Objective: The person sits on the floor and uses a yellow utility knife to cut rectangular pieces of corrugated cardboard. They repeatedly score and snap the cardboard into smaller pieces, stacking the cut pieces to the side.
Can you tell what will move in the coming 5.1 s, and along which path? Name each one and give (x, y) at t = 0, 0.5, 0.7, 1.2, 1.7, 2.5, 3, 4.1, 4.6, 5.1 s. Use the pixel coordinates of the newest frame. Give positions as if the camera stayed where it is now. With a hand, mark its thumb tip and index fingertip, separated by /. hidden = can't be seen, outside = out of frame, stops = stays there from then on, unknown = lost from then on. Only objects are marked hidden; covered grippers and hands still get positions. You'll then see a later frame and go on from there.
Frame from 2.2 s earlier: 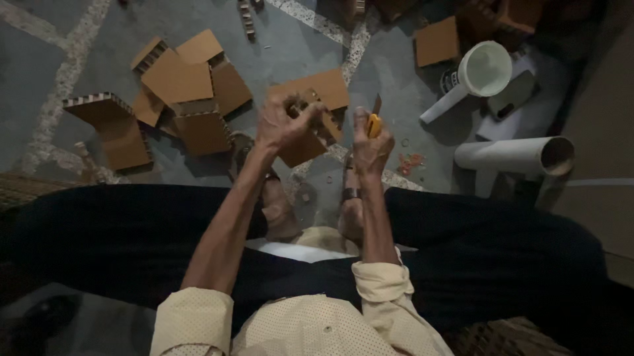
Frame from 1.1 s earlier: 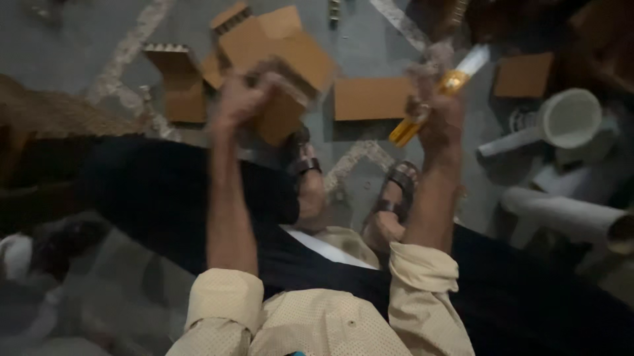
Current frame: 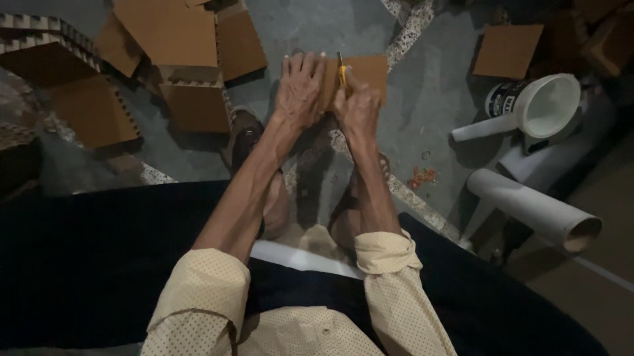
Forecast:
yellow utility knife: (343, 77) (346, 150) (397, 140) (383, 115) (386, 100) (361, 99) (357, 101) (354, 99) (354, 90) (355, 114)
brown honeycomb cardboard piece: (335, 81) (335, 89) (336, 90) (340, 87) (338, 85) (347, 94) stops
left hand: (316, 108)/(319, 55) (312, 117)/(319, 59) (329, 107)/(298, 47) (306, 87)/(292, 61) (332, 114)/(332, 55) (328, 121)/(346, 76) (331, 122)/(346, 81) stops
right hand: (346, 89)/(350, 70) (345, 158)/(348, 140) (379, 127)/(393, 129) (372, 99)/(372, 109) (379, 103)/(392, 89) (360, 113)/(366, 88) (358, 110)/(365, 88) (354, 112)/(359, 89) (356, 101)/(355, 79) (357, 123)/(361, 99)

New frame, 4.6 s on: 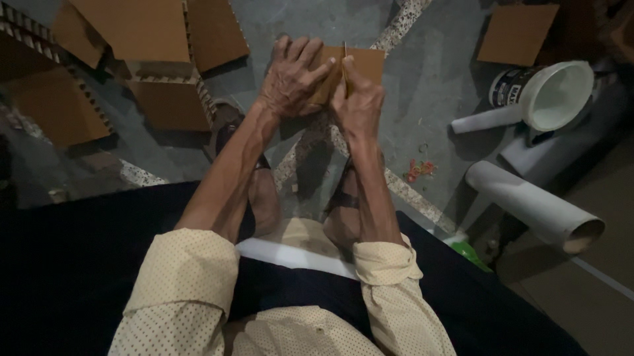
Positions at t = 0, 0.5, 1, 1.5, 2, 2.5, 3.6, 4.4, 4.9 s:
yellow utility knife: (344, 71) (344, 97) (345, 128) (359, 115) (348, 81) (347, 79) (339, 156) (364, 181) (386, 159)
brown honeycomb cardboard piece: (332, 75) (333, 77) (337, 79) (335, 96) (334, 82) (334, 80) (333, 85) (346, 141) (334, 167)
left hand: (317, 107)/(330, 61) (320, 106)/(334, 62) (316, 106)/(334, 65) (320, 97)/(335, 72) (321, 105)/(333, 66) (322, 106)/(334, 64) (318, 110)/(333, 70) (371, 137)/(363, 109) (357, 142)/(350, 133)
right hand: (346, 83)/(345, 60) (346, 106)/(351, 81) (346, 138)/(348, 117) (362, 113)/(371, 91) (348, 91)/(355, 64) (349, 89)/(354, 63) (337, 152)/(349, 140) (382, 135)/(366, 139) (367, 144)/(377, 149)

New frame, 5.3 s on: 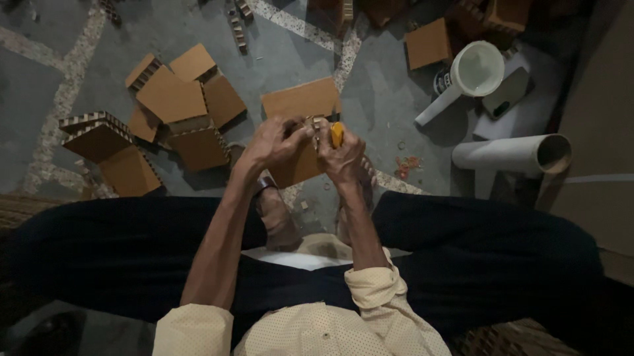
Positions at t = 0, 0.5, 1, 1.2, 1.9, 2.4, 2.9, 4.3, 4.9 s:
yellow utility knife: (337, 133) (334, 146) (349, 124) (357, 128) (352, 123) (384, 121) (336, 128) (317, 124) (343, 103)
brown honeycomb cardboard piece: (300, 153) (305, 154) (301, 102) (307, 131) (303, 136) (270, 109) (159, 85) stops
brown honeycomb cardboard piece: (300, 100) (300, 100) (300, 100) (300, 100) (300, 100) (300, 100) (300, 100) (294, 89) (285, 90)
left hand: (309, 129)/(306, 125) (300, 116)/(301, 136) (314, 143)/(309, 123) (283, 148)/(299, 132) (306, 160)/(311, 145) (259, 134)/(244, 92) (261, 115)/(227, 73) (292, 131)/(294, 89) (285, 106)/(272, 103)
right hand: (322, 119)/(332, 134) (316, 133)/(315, 124) (325, 110)/(332, 125) (329, 131)/(329, 123) (338, 108)/(339, 123) (375, 96)/(373, 96) (327, 121)/(328, 120) (322, 115)/(311, 119) (327, 113)/(339, 94)

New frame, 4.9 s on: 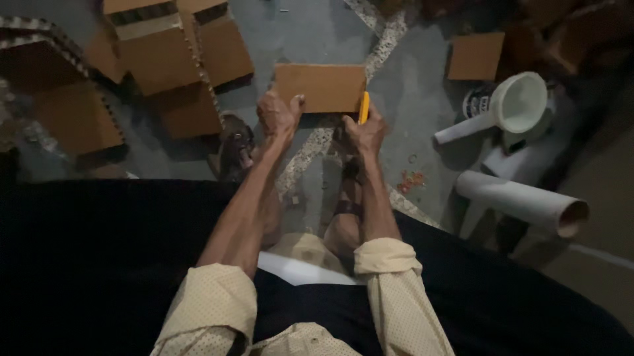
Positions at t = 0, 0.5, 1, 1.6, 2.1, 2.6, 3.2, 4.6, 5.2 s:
yellow utility knife: (365, 109) (365, 112) (343, 103) (343, 102) (341, 100) (341, 95) (339, 92) (344, 150) (341, 102)
brown honeycomb cardboard piece: (319, 88) (337, 93) (343, 85) (336, 83) (333, 79) (333, 74) (336, 82) (336, 97) (333, 91)
left hand: (301, 97)/(285, 88) (319, 111)/(309, 63) (314, 120)/(332, 85) (317, 127)/(331, 85) (317, 121)/(330, 85) (319, 121)/(330, 83) (317, 112)/(327, 82) (314, 124)/(326, 82) (310, 124)/(325, 88)
right hand: (344, 115)/(362, 96) (360, 114)/(370, 99) (344, 109)/(349, 89) (343, 108)/(346, 90) (343, 106)/(347, 88) (341, 102)/(343, 85) (342, 89)/(338, 80) (344, 150)/(345, 140) (341, 107)/(347, 89)

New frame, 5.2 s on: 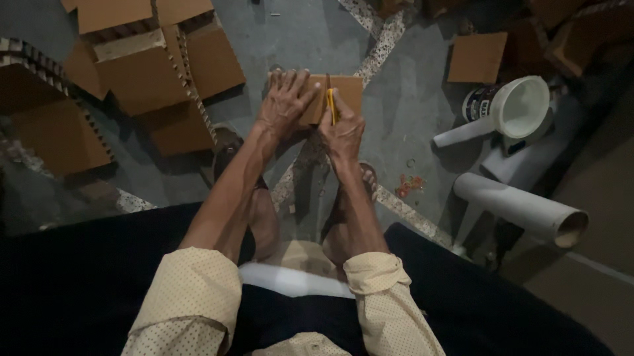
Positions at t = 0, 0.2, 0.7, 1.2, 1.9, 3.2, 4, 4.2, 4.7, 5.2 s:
yellow utility knife: (331, 103) (332, 102) (332, 103) (332, 103) (331, 101) (329, 141) (385, 157) (384, 168) (380, 134) (413, 121)
brown honeycomb cardboard piece: (318, 100) (319, 99) (320, 99) (319, 99) (319, 99) (319, 97) (345, 115) (342, 135) (333, 152) (320, 138)
left hand: (301, 123)/(315, 87) (308, 125)/(317, 85) (307, 127)/(319, 85) (307, 127)/(317, 85) (305, 123)/(318, 85) (304, 122)/(318, 86) (333, 167)/(329, 83) (353, 129)/(336, 107) (357, 111)/(353, 106) (317, 133)/(312, 106)
right hand: (331, 108)/(337, 90) (331, 107)/(338, 89) (332, 109)/(339, 88) (332, 111)/(338, 91) (333, 111)/(337, 90) (325, 145)/(322, 132) (386, 133)/(379, 140) (393, 138)/(377, 142) (364, 132)/(371, 121) (405, 106)/(397, 128)

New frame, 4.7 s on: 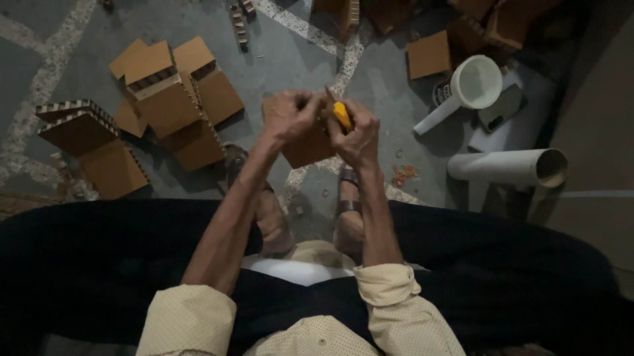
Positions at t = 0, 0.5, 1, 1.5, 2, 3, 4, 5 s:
yellow utility knife: (341, 114) (377, 108) (359, 36) (331, 117) (307, 111) (309, 113) (312, 157) (314, 120)
brown honeycomb cardboard piece: (309, 138) (303, 135) (189, 74) (153, 77) stops
brown honeycomb cardboard piece: (267, 105) (267, 105) (267, 105) (267, 105) (280, 73) (279, 72) (284, 87) (280, 85)
left hand: (319, 100)/(320, 102) (297, 129)/(292, 111) (167, 73)/(160, 58) (288, 102)/(283, 70) (288, 134)/(296, 105) (289, 135)/(297, 106) (290, 140)/(302, 107) (290, 144)/(302, 110)
right hand: (326, 112)/(333, 106) (367, 97)/(367, 117) (346, 30)/(347, 28) (329, 124)/(335, 109) (307, 120)/(309, 101) (310, 123)/(312, 103) (311, 168)/(314, 149) (314, 126)/(315, 106)

